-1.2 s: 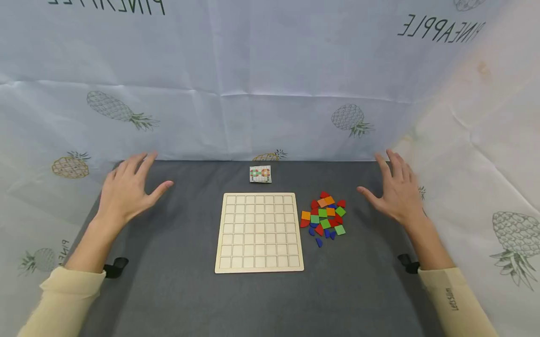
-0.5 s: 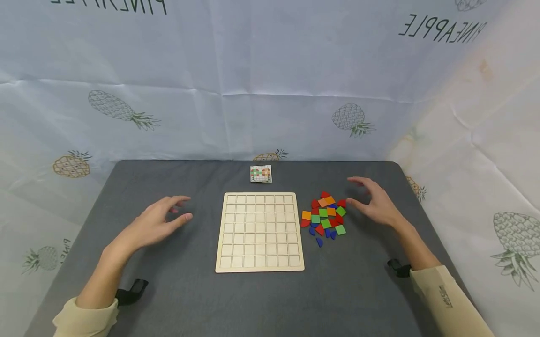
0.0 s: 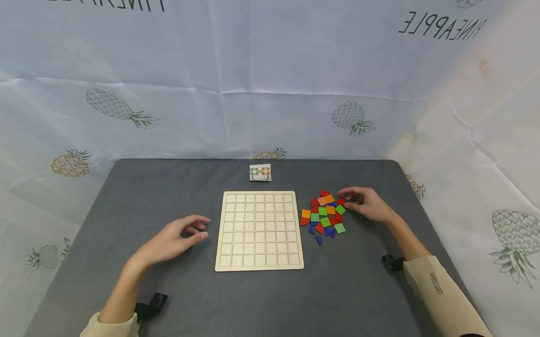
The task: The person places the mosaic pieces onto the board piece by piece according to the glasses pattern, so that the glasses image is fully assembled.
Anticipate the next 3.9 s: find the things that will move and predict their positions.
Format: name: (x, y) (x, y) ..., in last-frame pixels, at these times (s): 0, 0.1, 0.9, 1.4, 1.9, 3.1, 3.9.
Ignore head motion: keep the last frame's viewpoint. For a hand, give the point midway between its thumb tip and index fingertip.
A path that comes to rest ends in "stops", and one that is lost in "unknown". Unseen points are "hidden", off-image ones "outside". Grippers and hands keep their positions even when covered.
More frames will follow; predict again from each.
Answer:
red quarter-circle tile: (341, 201) (341, 201) (343, 198) (327, 198) (307, 202) (288, 205) (288, 207)
left hand: (207, 231) (211, 233) (220, 237) (221, 233) stops
right hand: (344, 201) (344, 202) (344, 203) (327, 202) (305, 207) (287, 209) (296, 204)

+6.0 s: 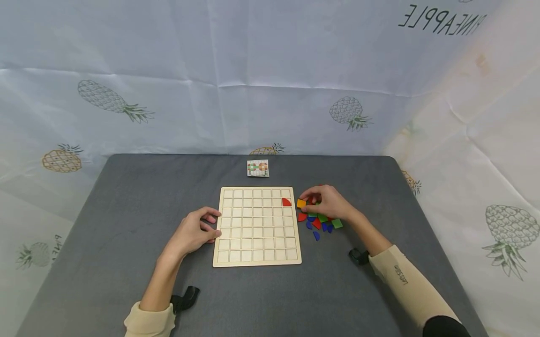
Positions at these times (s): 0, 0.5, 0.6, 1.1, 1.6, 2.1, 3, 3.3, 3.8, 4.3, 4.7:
orange square tile: (301, 203) (286, 200) (283, 200) (277, 201) stops
right hand: (301, 207) (286, 203) (283, 202) (276, 203) (276, 203) (290, 198) (320, 188) (321, 188) (323, 186) (322, 186) (317, 186)

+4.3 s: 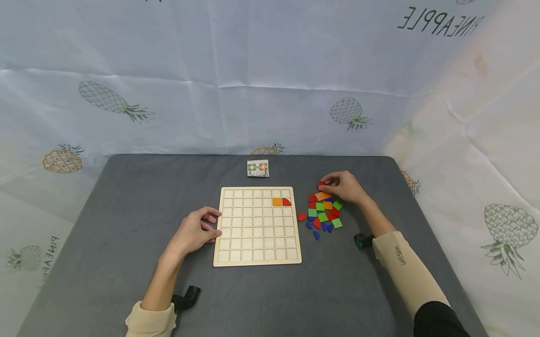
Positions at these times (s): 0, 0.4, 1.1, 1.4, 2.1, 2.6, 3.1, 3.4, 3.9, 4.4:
red quarter-circle tile: (321, 184) (318, 183) (295, 186) (288, 189) (278, 190) (271, 194) (268, 196) (267, 199) stops
right hand: (322, 187) (317, 186) (293, 190) (287, 192) (275, 194) (270, 196) (268, 195) (267, 198) (267, 202) (270, 202)

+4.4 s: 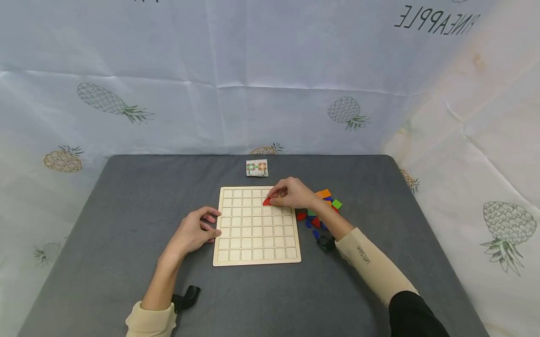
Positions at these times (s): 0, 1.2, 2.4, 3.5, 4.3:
pale orange square tile: (319, 195) (319, 195) (318, 193) (288, 196) (268, 210)
right hand: (269, 202) (319, 194) (322, 195) (290, 199) (270, 212)

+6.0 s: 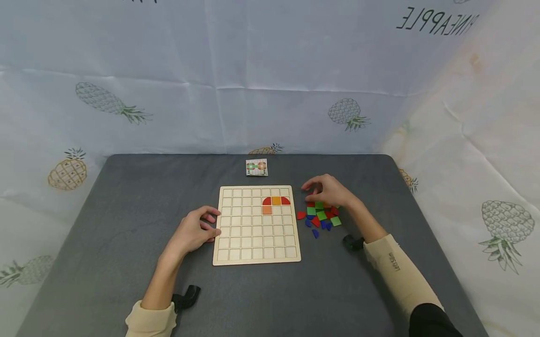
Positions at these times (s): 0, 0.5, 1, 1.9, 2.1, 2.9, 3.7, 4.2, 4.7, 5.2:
red quarter-circle tile: (310, 197) (310, 197) (311, 194) (303, 192) (292, 197) (271, 216) (268, 218) stops
right hand: (304, 196) (310, 194) (313, 195) (304, 195) (294, 199) (271, 216) (264, 222) (265, 223) (265, 224) (271, 221)

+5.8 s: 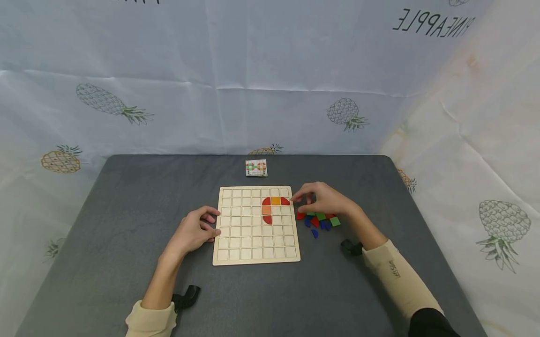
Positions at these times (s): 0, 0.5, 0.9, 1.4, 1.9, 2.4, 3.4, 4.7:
orange square tile: (330, 193) (330, 193) (330, 193) (330, 192) (329, 191) (309, 197) (278, 220) (277, 220)
right hand: (296, 209) (322, 199) (331, 194) (334, 194) (332, 194) (311, 200) (278, 224) (306, 209)

